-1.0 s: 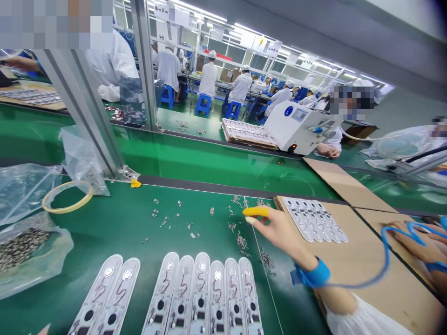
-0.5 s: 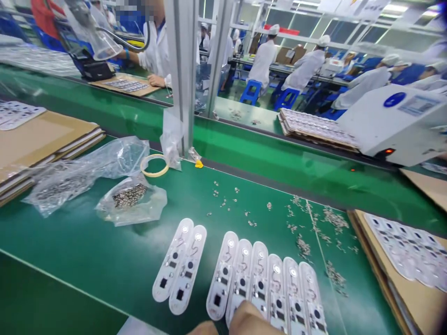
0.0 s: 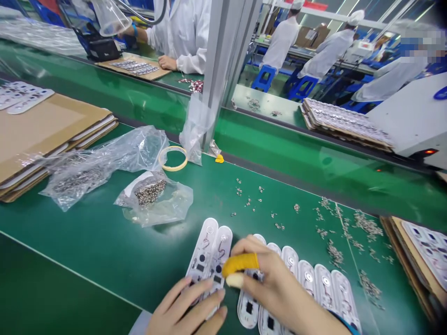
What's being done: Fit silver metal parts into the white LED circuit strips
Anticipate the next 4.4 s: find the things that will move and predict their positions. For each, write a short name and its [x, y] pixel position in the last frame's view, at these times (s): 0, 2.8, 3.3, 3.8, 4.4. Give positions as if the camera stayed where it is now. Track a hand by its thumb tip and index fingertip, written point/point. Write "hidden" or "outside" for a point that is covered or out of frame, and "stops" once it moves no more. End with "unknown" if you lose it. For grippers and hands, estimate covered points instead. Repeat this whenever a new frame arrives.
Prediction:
white LED circuit strip: [218, 265] [238, 277] stops
right hand: [225, 278]/[223, 286] [361, 268]/[348, 272] unknown

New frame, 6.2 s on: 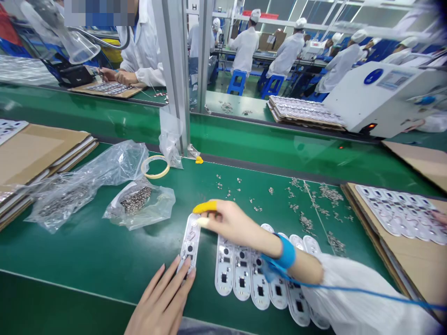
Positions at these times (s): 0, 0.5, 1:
white LED circuit strip: [189, 249] [194, 246] [213, 256]
left hand: [179, 297]/[199, 272] [215, 289]/[220, 257] [232, 295]/[241, 263]
right hand: [202, 223]/[195, 216] [323, 315]/[339, 270] [307, 318]/[327, 265]

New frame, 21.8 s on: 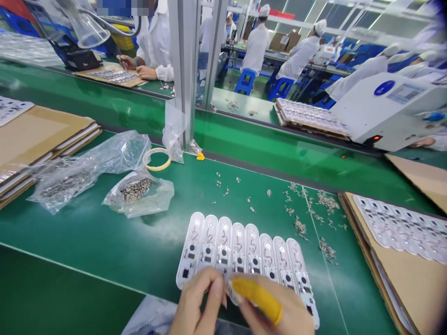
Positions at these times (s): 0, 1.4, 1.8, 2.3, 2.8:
left hand: [215, 280]/[218, 305] outside/[206, 320] [238, 266]/[236, 248] [251, 317]/[249, 303] [243, 261]/[246, 247]
right hand: [250, 288]/[239, 286] outside outside outside outside

